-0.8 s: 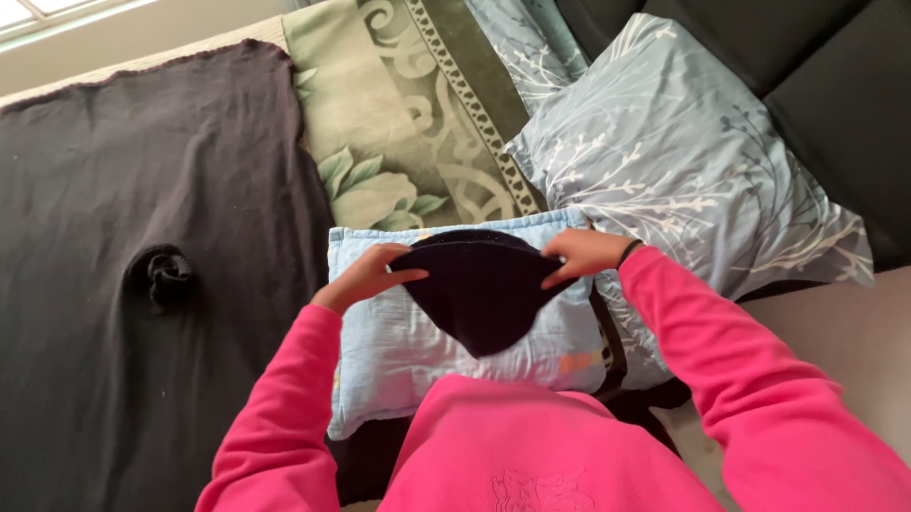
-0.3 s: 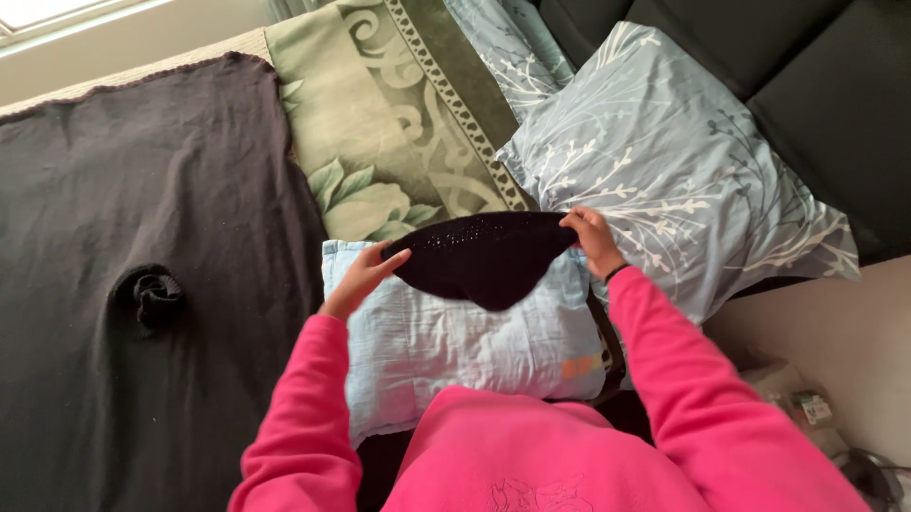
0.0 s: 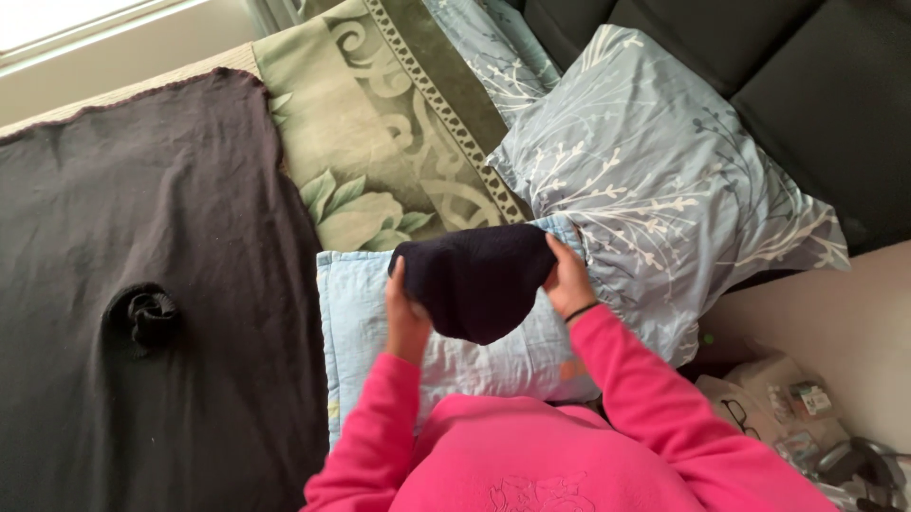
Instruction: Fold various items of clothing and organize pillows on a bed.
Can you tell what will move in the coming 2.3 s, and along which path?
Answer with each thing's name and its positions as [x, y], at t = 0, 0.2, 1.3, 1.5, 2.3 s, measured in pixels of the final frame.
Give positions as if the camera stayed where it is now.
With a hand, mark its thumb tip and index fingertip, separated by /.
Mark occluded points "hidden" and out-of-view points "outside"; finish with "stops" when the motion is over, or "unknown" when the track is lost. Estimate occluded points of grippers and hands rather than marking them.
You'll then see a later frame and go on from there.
dark navy knit beanie: [475, 280] [493, 290] [604, 422] [670, 449] [851, 460]
grey-blue pillow with white branch pattern: [662, 182] [662, 182] [662, 182] [662, 182] [838, 339]
left hand: [406, 259]/[420, 249] [456, 291]/[457, 274] [586, 370]/[580, 335] [638, 363]/[648, 312] [687, 417]/[673, 381]
right hand: [547, 236]/[535, 236] [535, 269]/[535, 262] [617, 426]/[632, 402] [687, 451]/[700, 429] [843, 460]/[875, 449]

